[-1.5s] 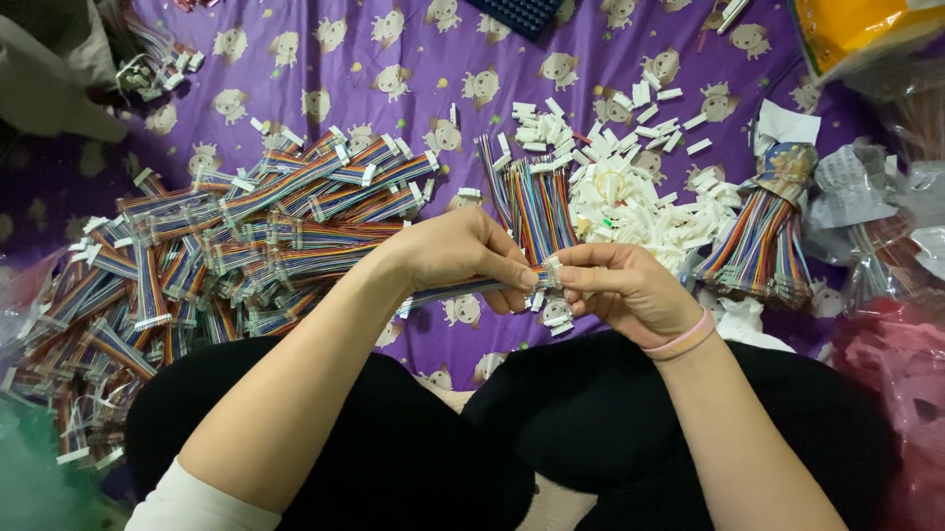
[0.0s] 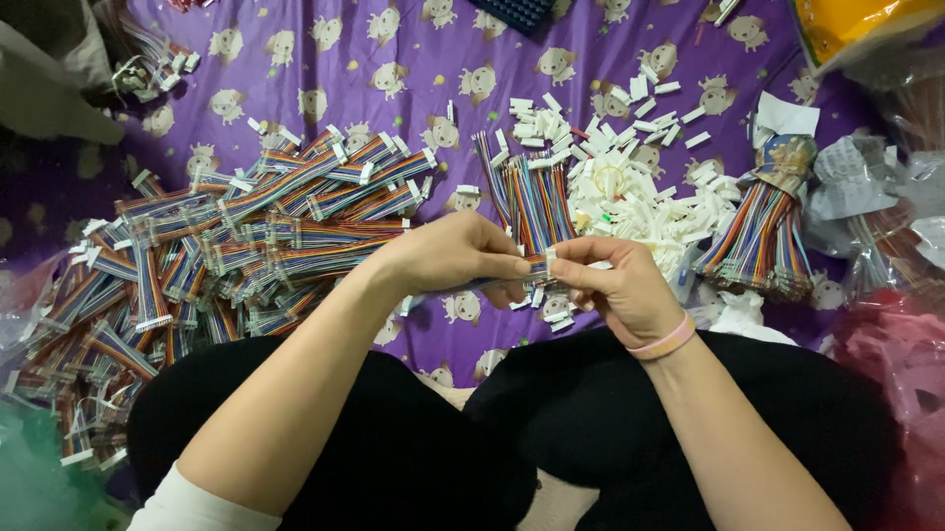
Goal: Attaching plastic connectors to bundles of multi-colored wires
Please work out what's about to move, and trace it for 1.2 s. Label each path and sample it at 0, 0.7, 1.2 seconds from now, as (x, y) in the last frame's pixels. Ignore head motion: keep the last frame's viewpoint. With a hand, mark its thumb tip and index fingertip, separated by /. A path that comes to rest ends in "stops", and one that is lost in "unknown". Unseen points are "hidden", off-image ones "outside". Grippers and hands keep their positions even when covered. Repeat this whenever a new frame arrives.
multi-colored ribbon wire: (480, 282) (505, 272) (516, 267)
left hand: (529, 272)/(529, 285) (533, 248)/(527, 264) (524, 262)/(532, 258)

